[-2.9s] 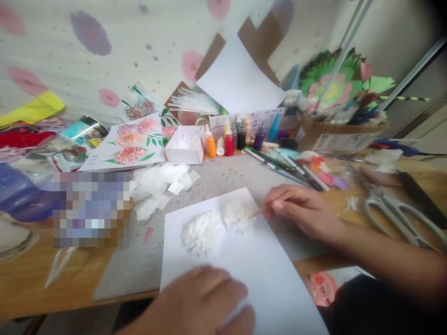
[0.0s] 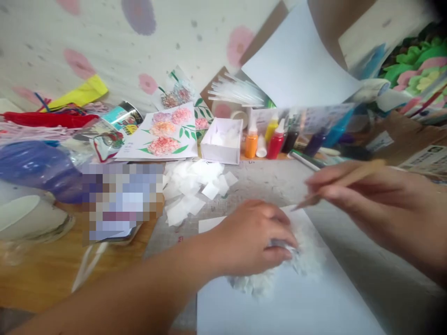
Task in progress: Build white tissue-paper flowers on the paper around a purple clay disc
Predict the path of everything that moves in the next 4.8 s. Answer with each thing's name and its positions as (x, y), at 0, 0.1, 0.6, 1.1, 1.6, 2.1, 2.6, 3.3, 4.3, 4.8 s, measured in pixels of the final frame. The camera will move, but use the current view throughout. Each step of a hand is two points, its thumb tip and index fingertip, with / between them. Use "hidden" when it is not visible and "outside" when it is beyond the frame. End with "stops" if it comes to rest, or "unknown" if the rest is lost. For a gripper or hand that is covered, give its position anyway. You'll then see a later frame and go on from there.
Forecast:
wooden craft stick: (297, 182) (293, 178) (223, 174) (293, 174) (334, 236) (340, 235) (345, 239) (350, 237) (339, 241) (341, 240)
small white tissue square: hidden hidden (222, 191) (270, 212) (312, 265) (308, 258) (309, 259) (316, 262) (305, 256) (305, 252)
left hand: (294, 257)/(300, 251) (295, 258)/(300, 252) (294, 259)/(297, 254) (289, 252)/(297, 249) (287, 248)/(297, 250) (285, 245)/(296, 249) (295, 249)/(296, 250) (298, 252)/(296, 249) (303, 261)/(297, 248) (290, 246)/(290, 249)

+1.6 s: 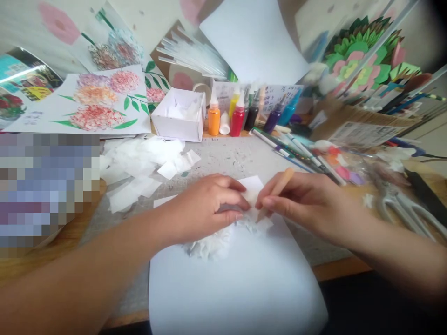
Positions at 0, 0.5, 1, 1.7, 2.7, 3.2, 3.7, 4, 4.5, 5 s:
wooden craft stick: (275, 194) (279, 191) (282, 194) (286, 192) (278, 196) (280, 195) (272, 203) (264, 213) (311, 175) (303, 182)
small white tissue square: (257, 221) (256, 218) (256, 218) (262, 220) (254, 216) (254, 213) (251, 213) (247, 216) hidden hidden
left hand: (241, 213)/(250, 214) (240, 212)/(250, 213) (247, 213)/(249, 214) (251, 215)/(249, 213) (254, 222)/(250, 212) (244, 212)/(244, 215) (241, 210)/(244, 214) (232, 206)/(243, 211) (240, 210)/(249, 214) (239, 225)/(250, 223)
right hand: (261, 200)/(269, 209) (263, 201)/(273, 209) (268, 205)/(277, 211) (274, 200)/(282, 206) (263, 210)/(272, 218) (265, 209)/(273, 216) (258, 213)/(263, 220) (251, 216)/(255, 223) (297, 180)/(299, 186) (291, 189)/(298, 198)

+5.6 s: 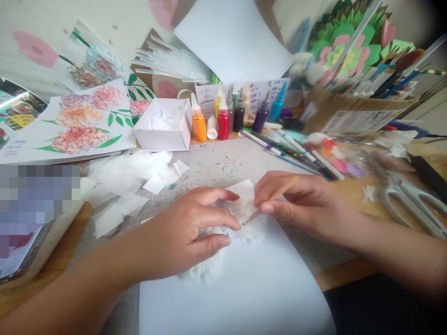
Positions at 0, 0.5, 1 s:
wooden craft stick: (270, 200) (283, 189) (280, 193)
left hand: (226, 240)/(241, 234) (225, 232)/(240, 217) (245, 286)/(255, 228)
right hand: (262, 210)/(273, 218) (274, 197)/(282, 206) (270, 200)/(280, 209)

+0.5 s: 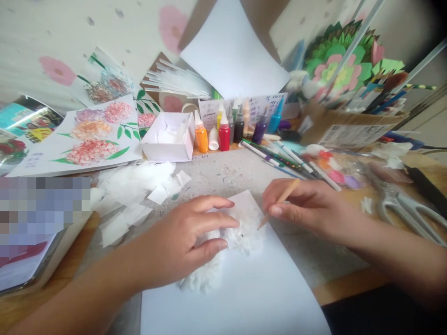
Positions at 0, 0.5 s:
left hand: (225, 243)/(239, 229) (243, 298)/(254, 240)

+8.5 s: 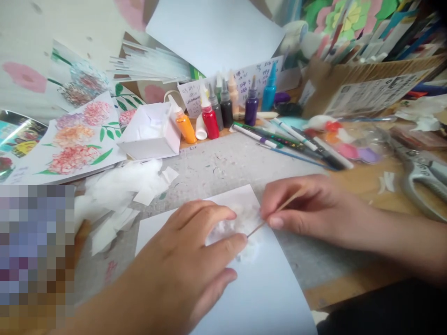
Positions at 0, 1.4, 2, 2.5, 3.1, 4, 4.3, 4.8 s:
wooden craft stick: (275, 213) (265, 213) (269, 203) (278, 215) (273, 213) stops
left hand: (228, 258)/(248, 247) (212, 255)/(223, 262) (215, 247)/(229, 252) (223, 250)/(234, 248) (218, 244)/(232, 250) (213, 246)/(235, 251) (212, 247)/(234, 252) (216, 250)/(233, 253)
right hand: (265, 226)/(271, 223) (253, 232)/(255, 230) (251, 218)/(259, 226) (260, 230)/(271, 231) (255, 229)/(264, 230) (255, 224)/(263, 228) (254, 227)/(262, 230) (254, 228)/(261, 231)

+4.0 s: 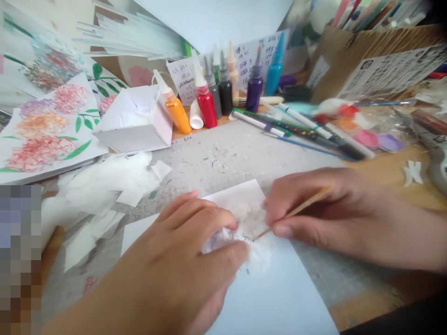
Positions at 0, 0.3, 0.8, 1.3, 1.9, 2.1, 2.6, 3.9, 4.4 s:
wooden craft stick: (293, 213) (291, 214) (289, 216) (293, 216) (293, 210) (293, 219) (286, 221) (299, 225) (299, 219)
left hand: (214, 256)/(241, 261) (213, 258)/(241, 262) (218, 262)/(240, 263) (223, 267)/(240, 264) (223, 264)/(245, 267) (221, 261)/(239, 266) (220, 258)/(243, 260) (225, 258)/(239, 258) (228, 269)/(243, 269)
right hand: (270, 231)/(279, 235) (269, 234)/(278, 237) (269, 235)/(277, 239) (272, 236)/(277, 237) (268, 230)/(278, 234) (269, 235)/(279, 242) (263, 240)/(270, 244) (280, 254)/(285, 251) (278, 242)/(288, 245)

